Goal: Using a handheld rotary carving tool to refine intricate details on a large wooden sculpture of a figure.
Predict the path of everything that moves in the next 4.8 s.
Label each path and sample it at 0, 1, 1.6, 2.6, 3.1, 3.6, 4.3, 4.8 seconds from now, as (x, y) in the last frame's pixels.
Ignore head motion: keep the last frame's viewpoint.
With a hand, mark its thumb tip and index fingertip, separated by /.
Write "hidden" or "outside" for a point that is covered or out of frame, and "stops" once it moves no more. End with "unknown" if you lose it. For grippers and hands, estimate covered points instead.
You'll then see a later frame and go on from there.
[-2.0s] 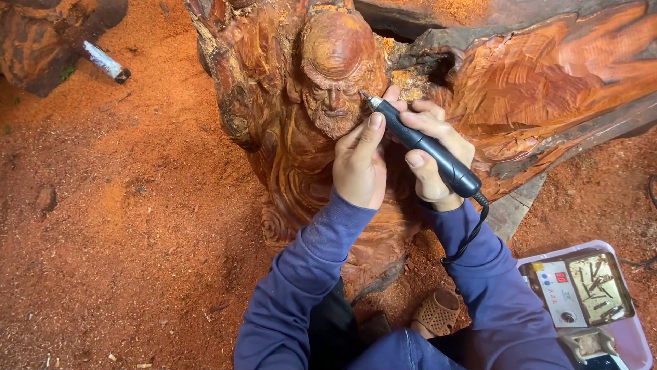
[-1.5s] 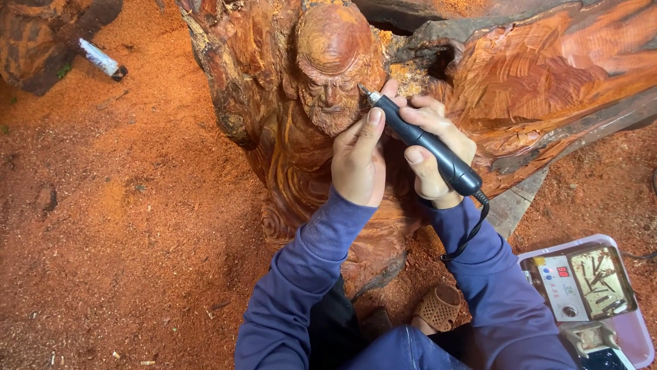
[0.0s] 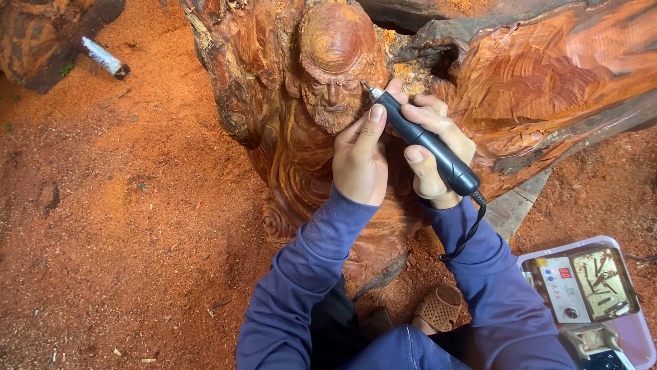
black handheld rotary carving tool: (426, 142) (411, 153) (410, 153) (428, 139) (430, 141) (433, 146) (444, 156) (436, 145)
left hand: (381, 107)/(397, 94) (373, 110)/(398, 101) (368, 111)/(397, 99) (386, 104)/(400, 91) (391, 102)/(403, 91) (397, 106)/(409, 95) (398, 123)/(408, 113) (390, 117)/(401, 106)
right hand: (408, 150)/(405, 108) (387, 171)/(391, 122) (384, 175)/(386, 124) (409, 151)/(407, 106) (410, 148)/(411, 104) (414, 158)/(412, 110) (443, 172)/(432, 136) (430, 149)/(422, 123)

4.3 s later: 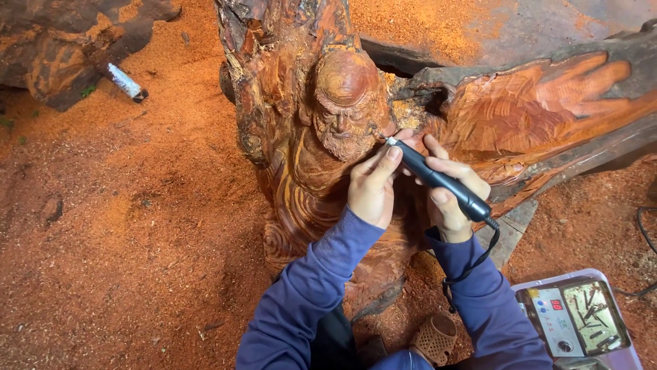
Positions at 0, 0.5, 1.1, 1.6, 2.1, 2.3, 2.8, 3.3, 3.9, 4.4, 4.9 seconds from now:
black handheld rotary carving tool: (439, 179) (433, 168) (450, 185) (451, 187) (447, 168) (441, 167) (438, 165) (438, 164) (431, 163) (428, 166) (418, 176)
left hand: (399, 148)/(408, 140) (393, 142)/(402, 134) (410, 159)/(419, 153) (410, 163)/(418, 159) (406, 139)/(417, 132) (399, 134)/(413, 124) (399, 131)/(414, 121) (400, 130)/(411, 118) (393, 129)/(407, 119) (390, 127)/(407, 117) (391, 134)/(408, 127)
right hand: (438, 192)/(429, 161) (428, 172)/(421, 149) (459, 195)/(440, 164) (447, 190)/(435, 168) (430, 166)/(425, 140) (424, 163)/(423, 137) (420, 163)/(421, 139) (426, 174)/(424, 137) (418, 171)/(420, 134) (414, 177)/(416, 139) (398, 187)/(405, 148)

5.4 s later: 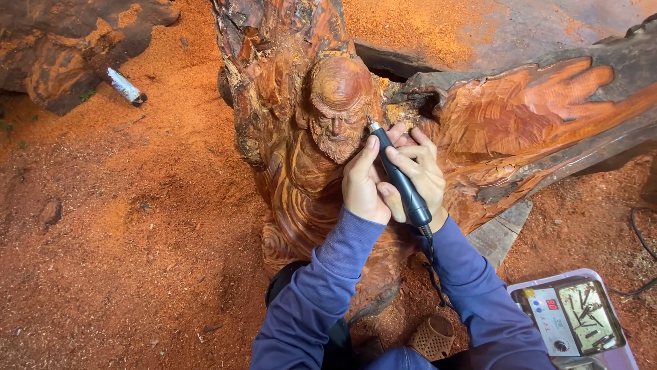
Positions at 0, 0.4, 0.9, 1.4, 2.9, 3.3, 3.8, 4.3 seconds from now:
black handheld rotary carving tool: (400, 175) (399, 176) (398, 178) (399, 178) (435, 149) stops
left hand: (377, 134)/(397, 129) (377, 137)/(397, 132) (375, 140)/(395, 135) (375, 139)/(393, 135) (397, 120)/(403, 117) (398, 121)/(404, 120) (403, 121)/(407, 118) (404, 121)/(409, 119)
right hand: (378, 187)/(386, 149) (376, 189)/(384, 152) (375, 190)/(383, 155) (375, 191)/(382, 155) (424, 149)/(419, 122) stops

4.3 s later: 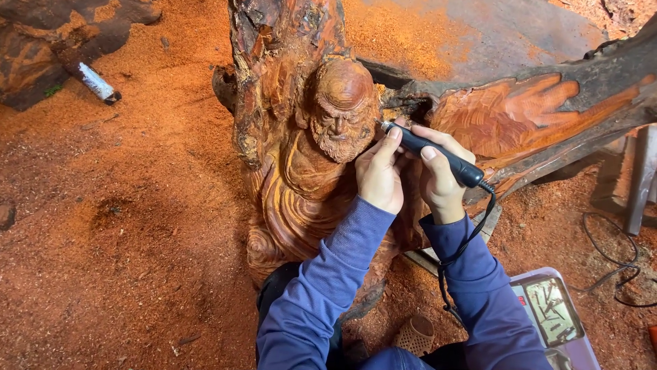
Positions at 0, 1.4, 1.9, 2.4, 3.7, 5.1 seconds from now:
black handheld rotary carving tool: (432, 153) (432, 157) (433, 159) (433, 160) (432, 164) (433, 167)
left hand: (401, 125)/(404, 124) (400, 132)/(398, 122) (399, 132)/(398, 123) (400, 136)/(399, 125) (397, 139)/(402, 130) (393, 142)/(398, 144)
right hand: (421, 151)/(414, 128) (425, 156)/(416, 133) (423, 156)/(415, 135) (423, 160)/(414, 137) (421, 162)/(413, 139) (423, 164)/(415, 143)

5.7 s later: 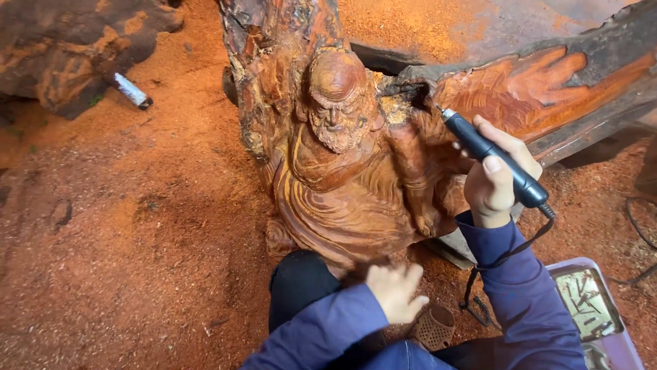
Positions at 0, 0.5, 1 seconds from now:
black handheld rotary carving tool: (494, 157) (531, 162) (484, 168)
left hand: (421, 298)/(412, 274) (369, 339)/(371, 348) unknown
right hand: (491, 163)/(489, 128) (528, 167)/(529, 126) (486, 176)/(477, 137)

